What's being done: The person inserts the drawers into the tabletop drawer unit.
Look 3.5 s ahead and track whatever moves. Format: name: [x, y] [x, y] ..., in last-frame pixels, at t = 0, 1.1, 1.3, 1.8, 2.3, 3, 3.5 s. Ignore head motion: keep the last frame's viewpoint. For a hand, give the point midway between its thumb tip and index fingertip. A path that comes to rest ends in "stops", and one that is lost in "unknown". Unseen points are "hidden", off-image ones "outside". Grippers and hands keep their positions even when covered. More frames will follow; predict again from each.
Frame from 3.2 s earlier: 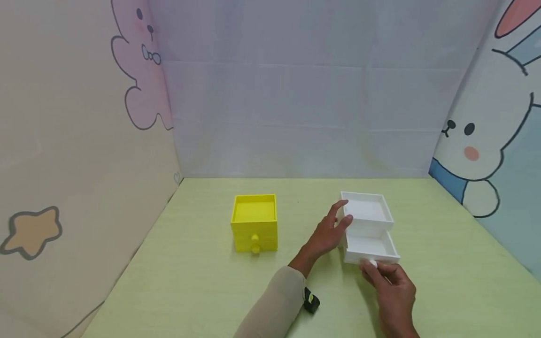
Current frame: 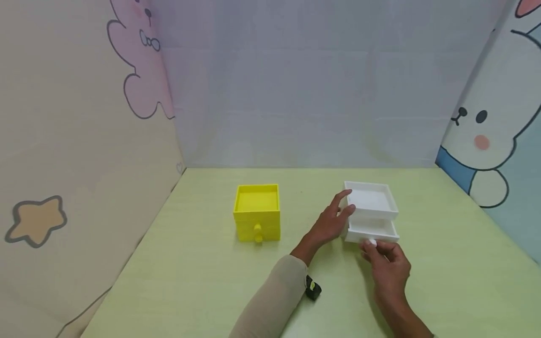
right hand: [367, 244] [367, 238] [367, 236] [368, 233] [367, 230] stops

